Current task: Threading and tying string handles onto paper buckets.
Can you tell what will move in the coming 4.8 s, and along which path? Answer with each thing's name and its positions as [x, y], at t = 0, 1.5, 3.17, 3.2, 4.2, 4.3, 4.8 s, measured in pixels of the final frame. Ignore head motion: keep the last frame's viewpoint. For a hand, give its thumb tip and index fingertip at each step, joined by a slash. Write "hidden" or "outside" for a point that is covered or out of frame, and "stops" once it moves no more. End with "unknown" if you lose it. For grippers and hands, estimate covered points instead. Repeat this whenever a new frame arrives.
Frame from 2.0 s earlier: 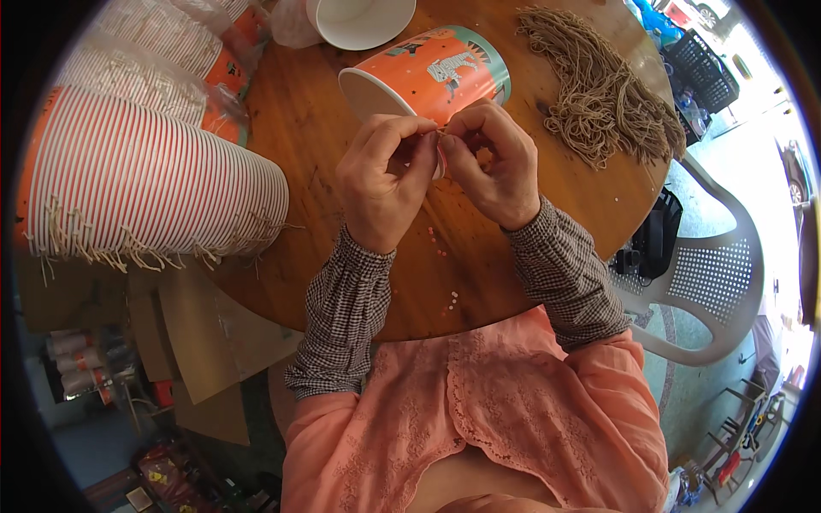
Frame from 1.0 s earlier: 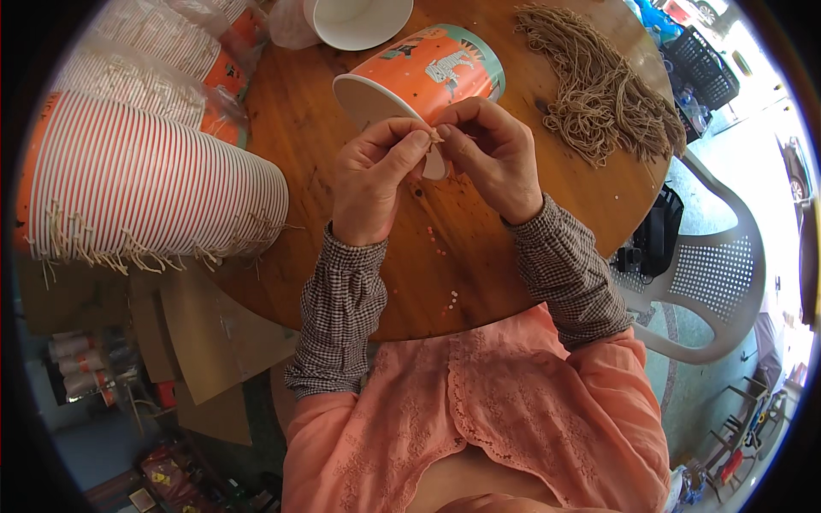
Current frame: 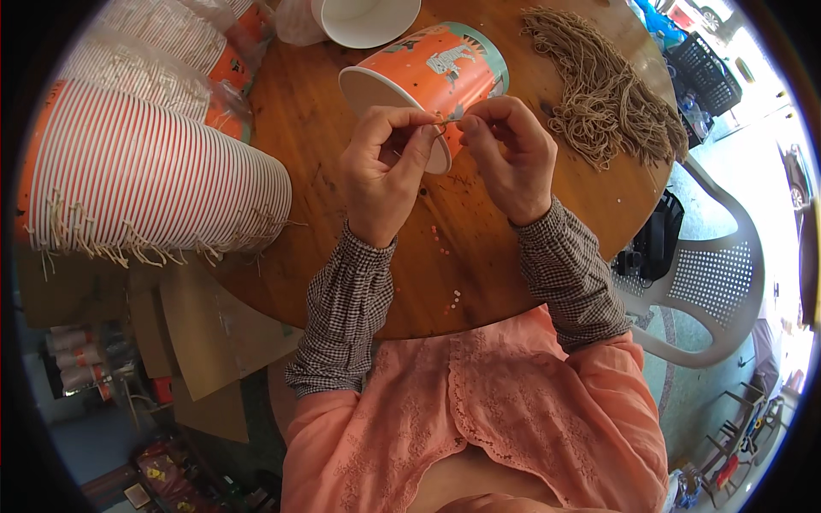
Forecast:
orange printed paper bucket: [425, 82] [428, 78] [440, 83] [442, 83] [460, 146] [472, 157] [467, 246]
piece of twine: [444, 124] [428, 121] [468, 127] [470, 127] [493, 212] [511, 219] [512, 256]
left hand: [431, 128]/[430, 119] [416, 120]/[420, 112] [442, 140]/[455, 136] [443, 140]/[457, 137] [467, 154]/[475, 147] [478, 170]/[481, 162] [431, 221]/[413, 193]
right hand: [467, 122]/[472, 118] [437, 142]/[445, 128] [454, 173]/[455, 158] [457, 173]/[459, 159] [517, 269]/[522, 267] [523, 261]/[530, 255] [501, 196]/[489, 177]

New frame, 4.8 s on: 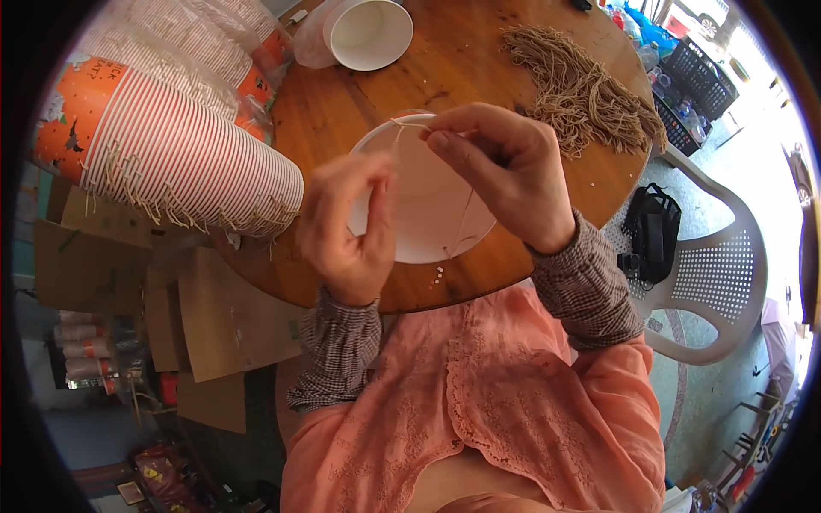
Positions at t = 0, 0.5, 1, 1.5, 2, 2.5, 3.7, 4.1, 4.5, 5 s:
orange printed paper bucket: [423, 190] [439, 194] [425, 207] [411, 173] [392, 141] [364, 147] hidden [67, 124] [69, 124] [89, 113]
piece of twine: [467, 205] [460, 172] [434, 198] [423, 152] [363, 160] [369, 199] [60, 167] hidden hidden hidden
left hand: [396, 172]/[381, 150] [403, 138]/[393, 111] [377, 125]/[373, 121] [366, 115]/[359, 115] [353, 136]/[352, 114] [336, 217]/[334, 205] unknown
right hand: [439, 143]/[433, 135] [413, 111]/[397, 105] [373, 109]/[357, 100] [376, 67]/[356, 74] [402, 204]/[378, 183] [425, 222]/[400, 199] [451, 192]/[438, 181] [440, 149]/[425, 141] [433, 119]/[426, 113] [440, 74]/[440, 70]

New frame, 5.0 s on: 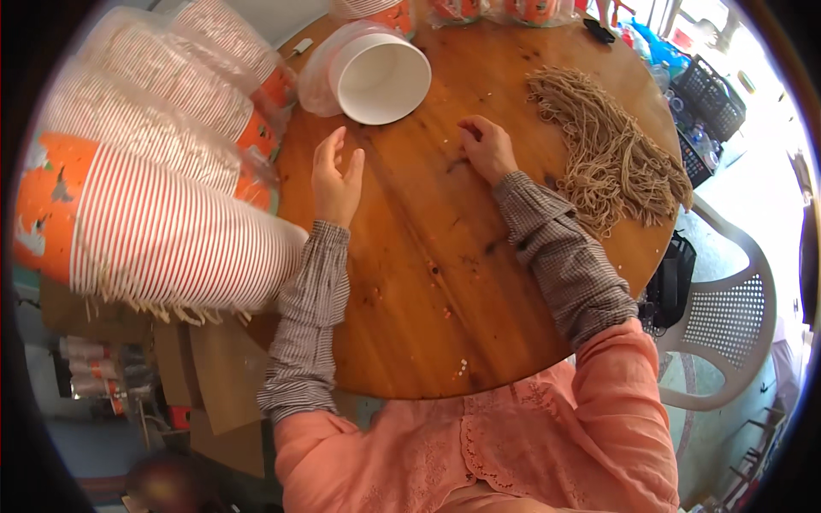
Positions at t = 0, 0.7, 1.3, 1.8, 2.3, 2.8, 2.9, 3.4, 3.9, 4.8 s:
orange printed paper bucket: [382, 81] [391, 78] [375, 90] [376, 101] [327, 129] [310, 131] [317, 130] [323, 138] [340, 152] [340, 147]
tiny paper scraps: [452, 326] [452, 326] [452, 326] [452, 326] [452, 326] [456, 343] [457, 347] [461, 364] [454, 344] [457, 329]
left hand: [362, 152]/[350, 129] [361, 111]/[352, 119] [354, 120]/[345, 119] [358, 129]/[356, 127] [333, 160]/[329, 155] [321, 165]/[324, 154] [324, 161]/[331, 151] [327, 170]/[326, 157] [335, 184]/[327, 168] [332, 183]/[332, 171]
right hand: [463, 129]/[462, 123] [427, 78]/[440, 76] [421, 92]/[423, 77] [467, 137]/[480, 105] [452, 135]/[458, 109] [409, 290]/[393, 240] [406, 290]/[386, 244] [444, 356]/[416, 308] [467, 369]/[451, 304] [532, 337]/[552, 282]

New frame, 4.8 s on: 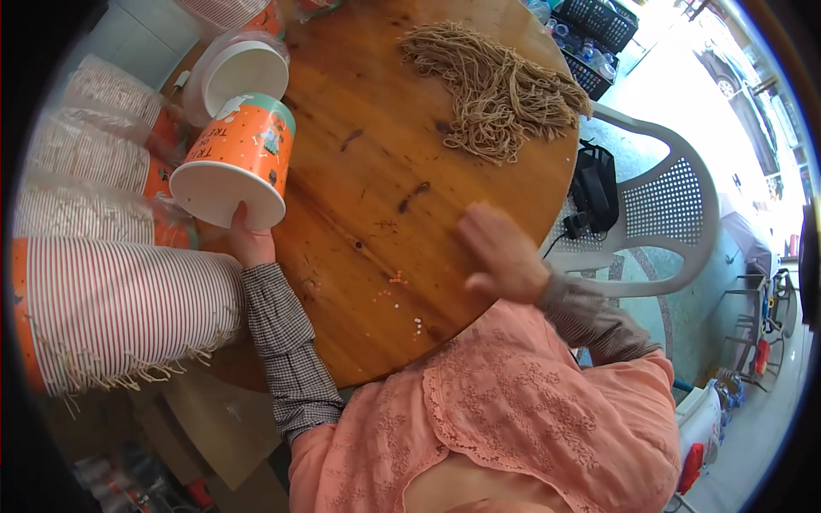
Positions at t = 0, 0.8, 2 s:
tiny paper scraps: [400, 292] [402, 291] [392, 346]
right hand: [474, 274]/[473, 218] [433, 314]/[433, 247] [414, 368]/[375, 313]

